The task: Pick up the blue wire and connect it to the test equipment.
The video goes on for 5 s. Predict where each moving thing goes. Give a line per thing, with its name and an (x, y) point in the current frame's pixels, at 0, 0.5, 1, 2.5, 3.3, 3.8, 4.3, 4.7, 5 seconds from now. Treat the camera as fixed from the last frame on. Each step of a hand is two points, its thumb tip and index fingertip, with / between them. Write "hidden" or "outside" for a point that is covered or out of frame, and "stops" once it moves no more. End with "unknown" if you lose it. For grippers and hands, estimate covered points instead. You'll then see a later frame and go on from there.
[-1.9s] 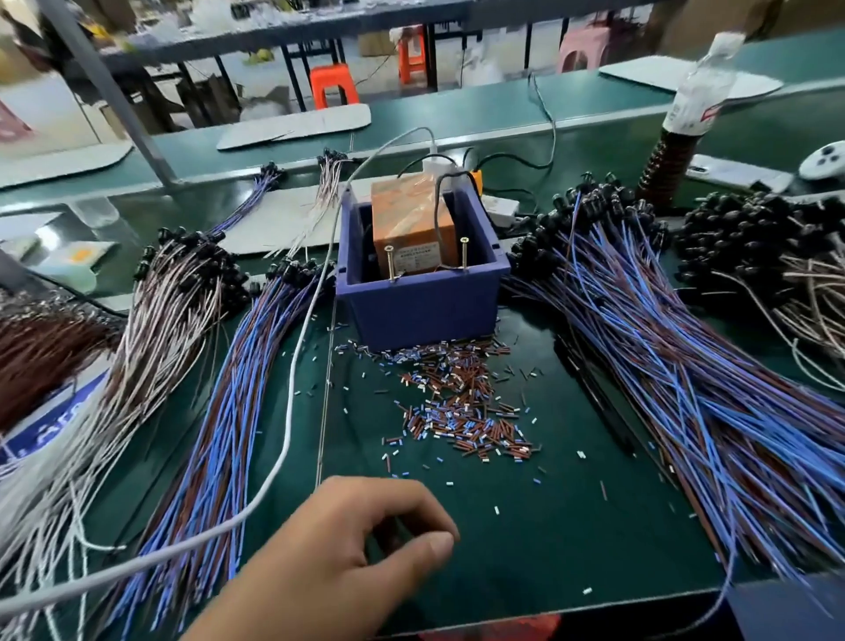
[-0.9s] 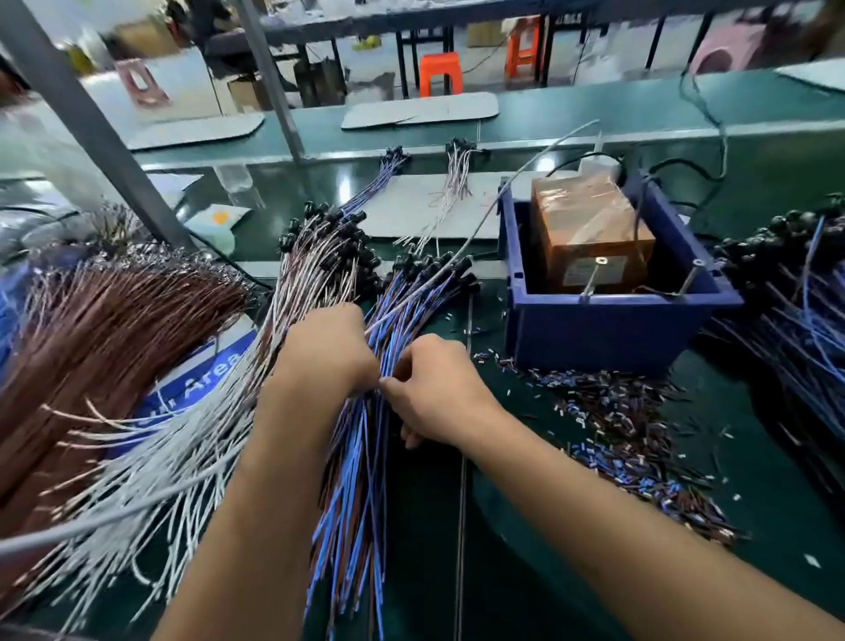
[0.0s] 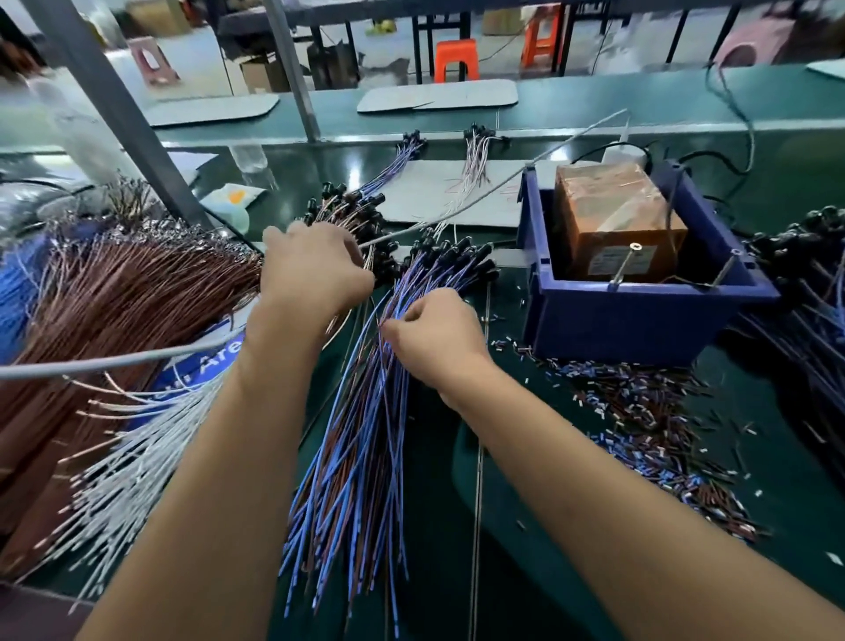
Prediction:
blue and brown wire with small lamp: hidden (472, 369) (639, 245) (597, 379) (613, 461) (601, 479) (588, 459) (583, 455) (594, 463)
left hand: (361, 270)/(360, 265) (452, 240)/(456, 249) (513, 215)/(491, 257) (419, 271)/(430, 281) (668, 311)/(673, 315) (673, 339)/(676, 348) (689, 356)/(694, 371) (681, 355)/(684, 369) (658, 329)/(666, 342)
right hand: (394, 330)/(410, 342) (443, 249)/(438, 270) (629, 261)/(579, 213) (753, 342)/(661, 350) (634, 366)/(621, 451) (712, 325)/(671, 372) (719, 326)/(714, 343) (789, 314)/(796, 331) (706, 333)/(684, 333)

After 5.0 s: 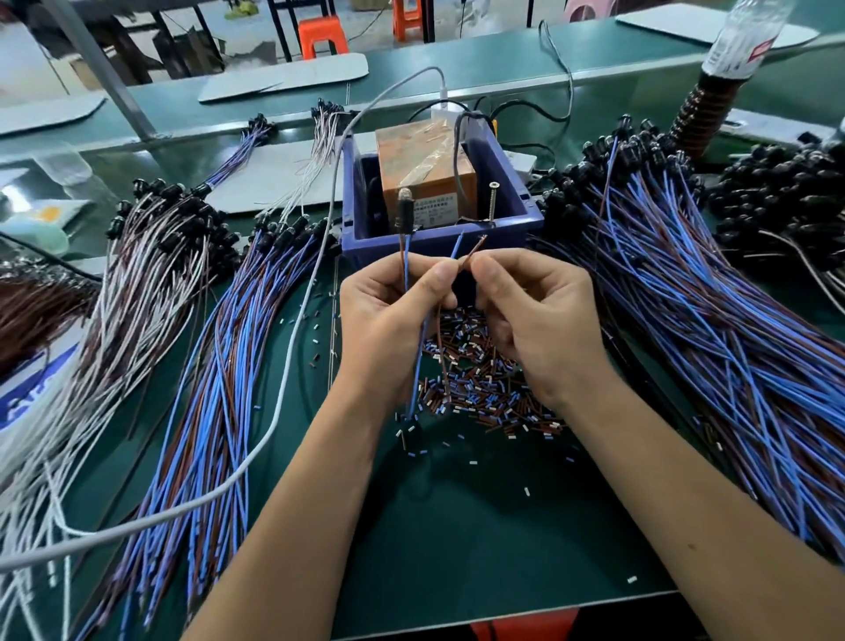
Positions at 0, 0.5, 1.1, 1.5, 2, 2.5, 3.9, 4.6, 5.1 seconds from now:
blue and brown wire with small lamp: (413, 403) (445, 354) (433, 362) (427, 365) (428, 363) (440, 370) (669, 252) hidden hidden
left hand: (449, 268)/(455, 278) (409, 248)/(409, 248) (381, 248)/(394, 251) (385, 249)/(398, 250) (380, 252)/(393, 254) (358, 248)/(372, 247) (694, 184)/(630, 180) (755, 89)/(741, 142) (509, 130)/(504, 184)
right hand: (481, 263)/(468, 267) (532, 231)/(528, 241) (525, 221)/(511, 216) (517, 220)/(504, 218) (521, 225)/(507, 222) (529, 227)/(514, 225) (680, 282)/(701, 263) outside (470, 263)/(435, 240)

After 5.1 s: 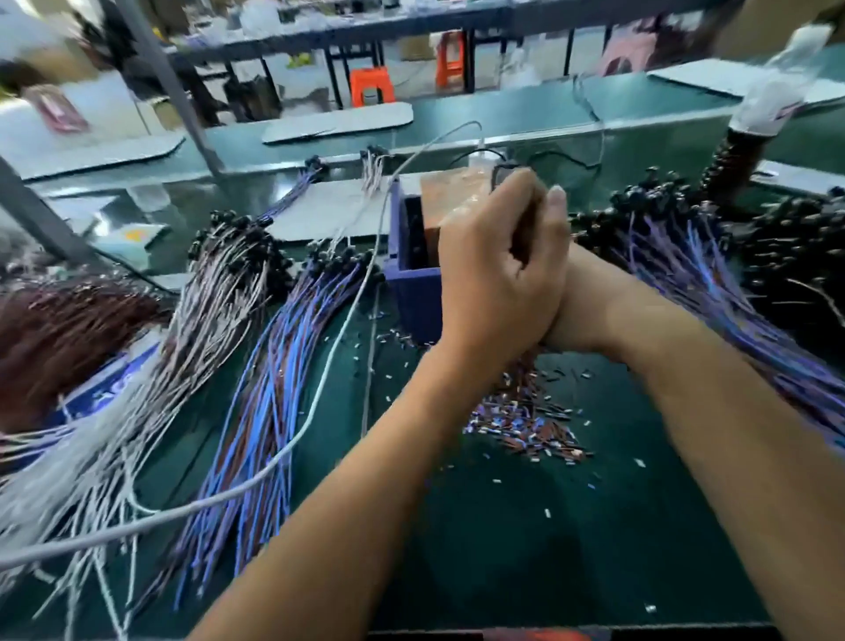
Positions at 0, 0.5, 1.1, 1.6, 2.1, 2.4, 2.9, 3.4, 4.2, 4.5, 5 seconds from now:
blue and brown wire with small lamp: hidden hidden hidden (289, 222) (402, 259) (481, 312) (476, 326) (463, 304) (386, 356) (376, 352) (383, 356)
left hand: (544, 187)/(538, 231) (292, 309)/(291, 310) (326, 268)/(336, 262) (256, 119)/(273, 127) (371, 170)/(369, 193) (487, 324)/(479, 317) (462, 330)/(456, 355) (443, 309)/(444, 322) (463, 335)/(479, 330) (463, 322)/(465, 340) (480, 331)/(484, 342)
right hand: (504, 296)/(474, 274) (325, 335)/(329, 350) (320, 314)/(333, 343) (289, 238)/(277, 275) (443, 239)/(447, 257) (489, 301)/(500, 299) (506, 312)/(518, 319) (545, 287)/(543, 298) (516, 300)/(521, 320) (549, 281)/(550, 301) (514, 300)/(516, 317)

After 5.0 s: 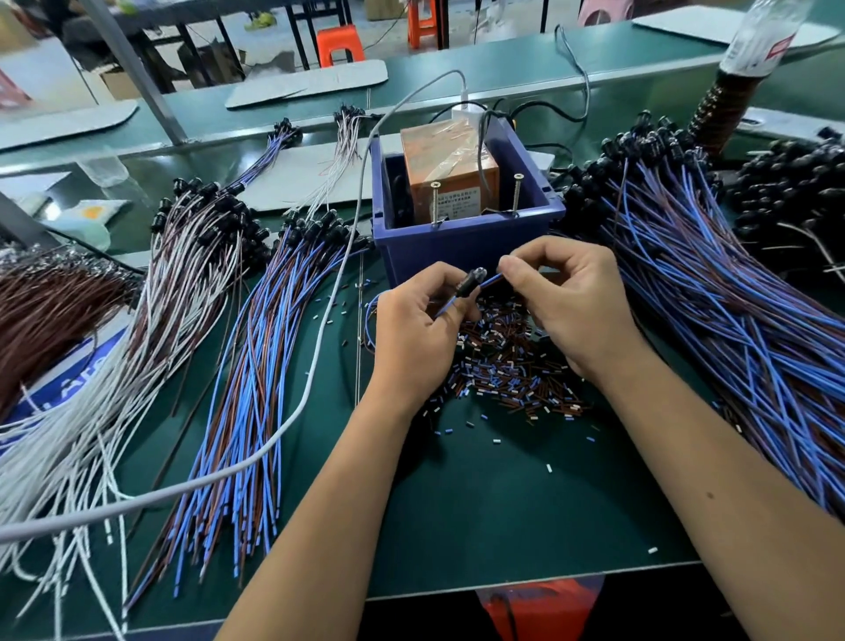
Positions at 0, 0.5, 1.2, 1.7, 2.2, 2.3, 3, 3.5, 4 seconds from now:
blue and brown wire with small lamp: (370, 322) (441, 297) (459, 325) (461, 316) (461, 318) (460, 318) (626, 290) (813, 152) (782, 134)
left hand: (469, 291)/(475, 301) (461, 276)/(467, 282) (404, 230)/(404, 227) (411, 238)/(413, 228) (405, 252)/(419, 237) (405, 253)/(419, 240) (601, 165)/(608, 177) (800, 27)/(839, 32) (724, 37)/(795, 28)
right hand: (504, 255)/(506, 273) (482, 270)/(479, 264) (534, 229)/(534, 235) (544, 215)/(534, 205) (538, 215)/(528, 205) (536, 216)/(526, 205) (703, 184)/(695, 174) outside/(819, 165) (779, 159)/(760, 170)

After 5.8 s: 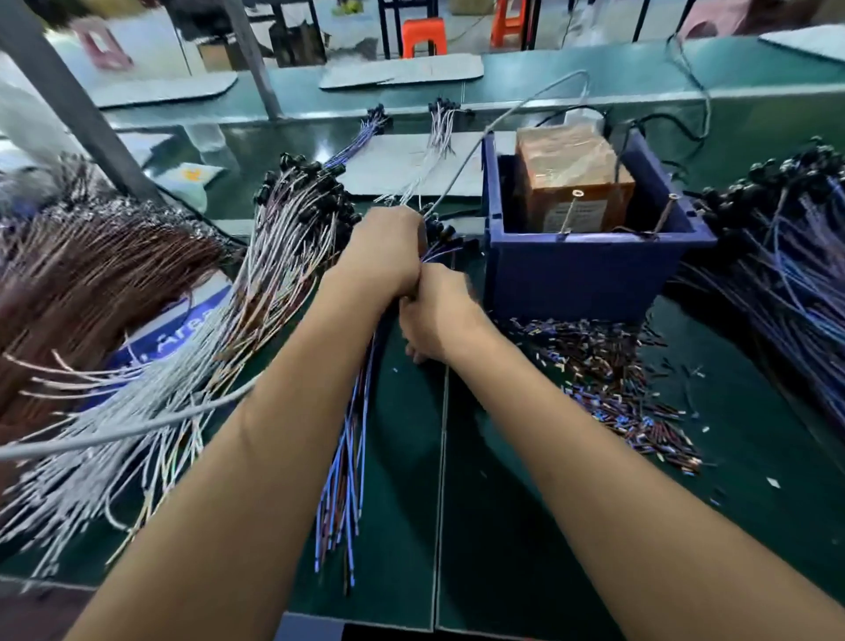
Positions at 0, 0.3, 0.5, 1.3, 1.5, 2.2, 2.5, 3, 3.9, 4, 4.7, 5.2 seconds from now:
blue and brown wire with small lamp: hidden hidden (408, 249) (500, 159) (599, 248) (584, 297) (571, 320) (570, 311) (569, 321) (572, 320) (570, 308) (578, 305)
left hand: (399, 260)/(419, 255) (411, 257)/(419, 252) (410, 227)/(406, 235) unknown
right hand: (412, 307)/(404, 312) (432, 313)/(410, 302) (413, 277)/(418, 282) (595, 162)/(591, 173) (617, 231)/(621, 231) (635, 304)/(635, 300) (605, 324)/(603, 319) (618, 302)/(623, 314) (624, 308)/(633, 326) (629, 309)/(636, 325) (652, 285)/(644, 290) (672, 270)/(664, 289)

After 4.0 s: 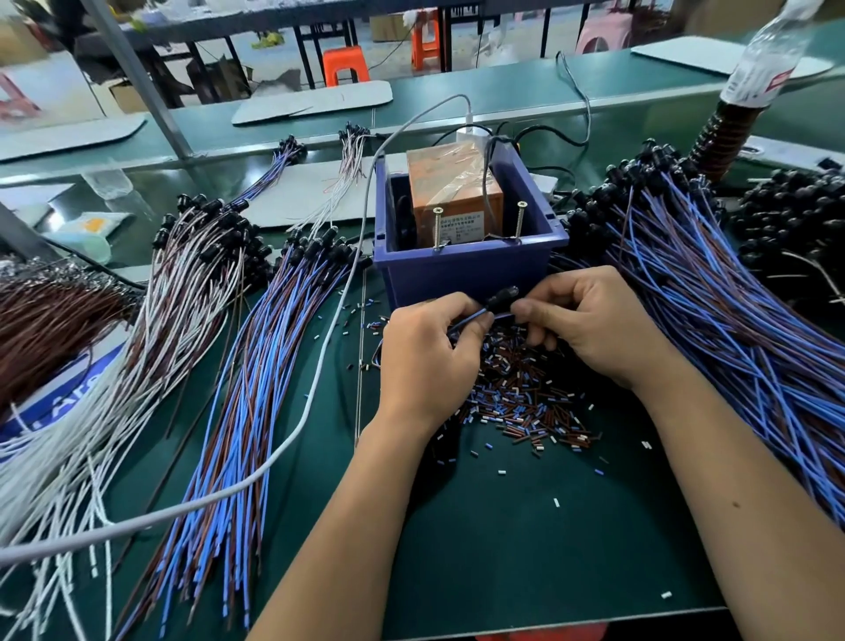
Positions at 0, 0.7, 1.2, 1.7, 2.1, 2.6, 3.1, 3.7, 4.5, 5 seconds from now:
blue and brown wire with small lamp: (465, 321) (457, 311) (462, 307) (466, 309) (454, 302) (453, 297) (471, 377) (466, 380) (463, 379) (665, 268)
left hand: (483, 311)/(479, 327) (471, 303)/(471, 325) (473, 296)/(479, 313) (480, 300)/(487, 316) (467, 292)/(477, 307) (466, 281)/(474, 290) (419, 269)/(423, 267) (415, 272)/(427, 274) (403, 271)/(415, 270) (595, 68)/(657, 78)
right hand: (512, 305)/(520, 318) (520, 281)/(518, 286) (533, 266)/(530, 284) (516, 278)/(516, 290) (501, 281)/(510, 306) (496, 270)/(492, 279) (556, 245)/(547, 245) (541, 237)/(531, 227) (556, 236)/(542, 228) outside

